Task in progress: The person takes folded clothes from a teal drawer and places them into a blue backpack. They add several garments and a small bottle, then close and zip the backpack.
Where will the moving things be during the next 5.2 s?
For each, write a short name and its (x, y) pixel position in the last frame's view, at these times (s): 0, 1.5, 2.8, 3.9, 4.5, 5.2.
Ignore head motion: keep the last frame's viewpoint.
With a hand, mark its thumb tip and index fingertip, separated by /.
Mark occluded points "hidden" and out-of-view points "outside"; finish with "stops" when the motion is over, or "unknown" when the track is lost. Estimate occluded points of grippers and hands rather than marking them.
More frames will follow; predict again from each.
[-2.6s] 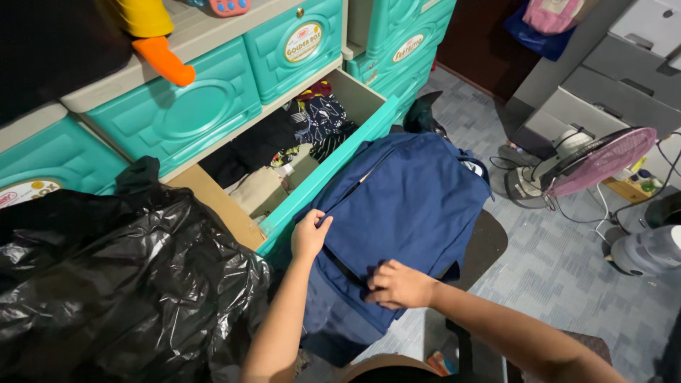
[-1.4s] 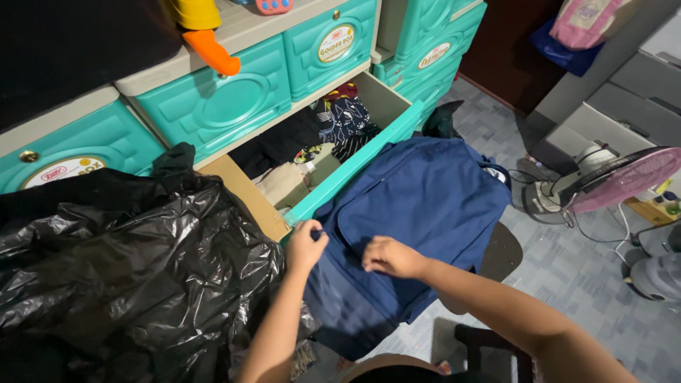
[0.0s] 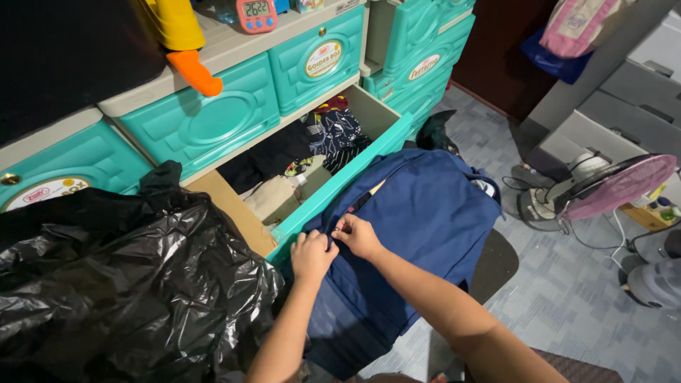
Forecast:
navy blue backpack: (392, 247) (383, 239) (387, 231) (395, 227) stops
left hand: (333, 242)/(323, 247) (443, 223)/(435, 222) (507, 205)/(500, 200) (507, 202)/(499, 201) (513, 198)/(505, 195) (455, 157)/(458, 155)
right hand: (334, 234)/(342, 231) (495, 204)/(502, 196) (492, 211)/(500, 204) (502, 212)/(510, 207) (498, 214)/(501, 200) (502, 215)/(510, 212)

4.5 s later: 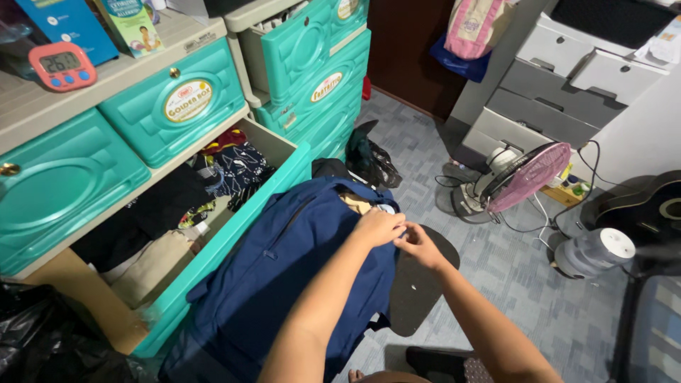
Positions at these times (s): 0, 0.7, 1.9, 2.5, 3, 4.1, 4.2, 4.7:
navy blue backpack: (287, 282) (285, 280) (286, 283) (286, 287) (288, 288) (298, 289) stops
left hand: (404, 227)/(398, 225) (340, 193)/(343, 191) (337, 192)/(332, 196) (320, 184)/(319, 192) (269, 231)/(271, 240) (289, 224)/(276, 226) (287, 227)/(275, 228) (290, 224)/(287, 230)
right hand: (397, 244)/(399, 227) (401, 243)/(408, 238) (350, 199)/(353, 193) (332, 190)/(334, 181) (331, 182)/(333, 176) (303, 224)/(287, 206) stops

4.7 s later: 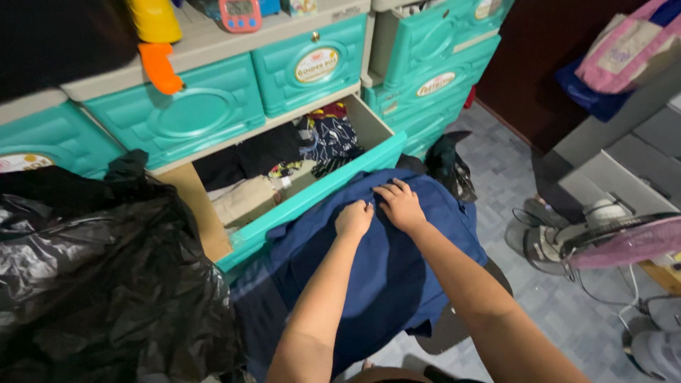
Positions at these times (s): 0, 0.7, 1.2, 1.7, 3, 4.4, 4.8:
navy blue backpack: (360, 268) (363, 264) (362, 266) (360, 270) (344, 272) (348, 270) (348, 267)
left hand: (372, 204)/(366, 210) (365, 207)/(360, 216) (340, 224)/(335, 234) (290, 237)/(287, 240) (303, 222)/(304, 208) (346, 292)/(352, 274) (336, 284)/(340, 280)
right hand: (382, 207)/(375, 189) (375, 194)/(376, 191) (375, 195)/(381, 191) (348, 233)/(352, 207) (353, 272)/(355, 253) (431, 277)/(430, 270) (434, 302)/(414, 312)

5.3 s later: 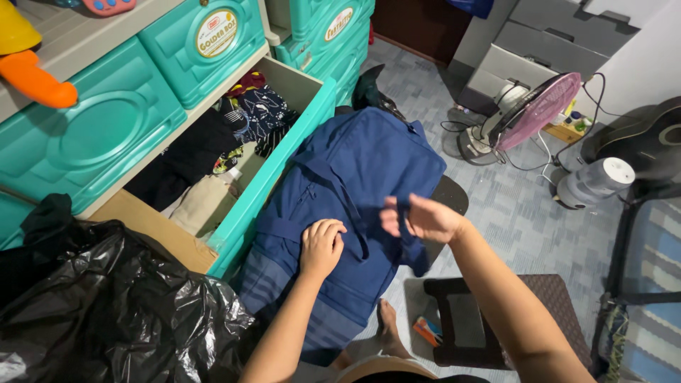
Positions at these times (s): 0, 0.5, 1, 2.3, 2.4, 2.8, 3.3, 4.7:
left hand: (340, 234)/(343, 228) (350, 213)/(347, 205) (337, 207)/(323, 202) (319, 190)/(314, 193) (333, 193)/(318, 193) (340, 194)/(328, 198) (339, 190)/(330, 197) (342, 196)/(345, 201)
right hand: (411, 195)/(388, 204) (402, 155)/(385, 157) (343, 207)/(333, 214) (345, 201)/(339, 199) (346, 202)/(340, 202) (345, 199)/(344, 194) (344, 201)/(346, 201) (365, 190)/(346, 196)

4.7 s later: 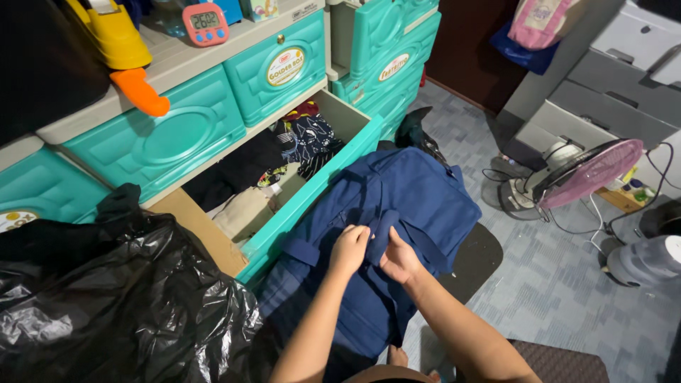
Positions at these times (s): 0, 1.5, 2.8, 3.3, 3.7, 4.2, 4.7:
left hand: (369, 228)/(371, 233) (386, 262)/(367, 228) (326, 251)/(312, 222) (291, 262)/(293, 241) (289, 282)/(289, 271) (361, 264)/(358, 253) (397, 256)/(392, 250)
right hand: (392, 226)/(373, 229) (369, 238)/(365, 239) (438, 205)/(440, 220) (429, 228)/(437, 257) (440, 187)/(436, 196) (422, 213)/(419, 222) (401, 254)/(401, 257)

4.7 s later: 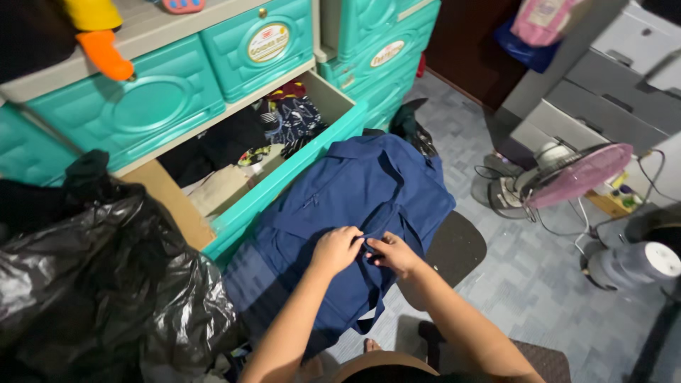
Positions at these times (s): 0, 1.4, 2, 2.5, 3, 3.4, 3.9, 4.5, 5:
navy blue backpack: (340, 236) (336, 237) (334, 238) (334, 240) (349, 240) (337, 241) (341, 239) (349, 236) (355, 231)
left hand: (363, 239)/(359, 234) (374, 219)/(372, 215) (362, 212)/(371, 217) (335, 215)/(327, 220) (283, 194)/(266, 196) (307, 240)/(304, 214) (282, 231)/(265, 209) (258, 222)/(249, 234) (253, 231)/(249, 240)
right hand: (370, 238)/(370, 242) (378, 227)/(378, 220) (375, 230)/(368, 224) (411, 232)/(408, 252) (445, 297)/(453, 295) (409, 232)/(422, 218) (342, 176)/(340, 159) (339, 150)/(346, 141) (348, 144)/(351, 139)

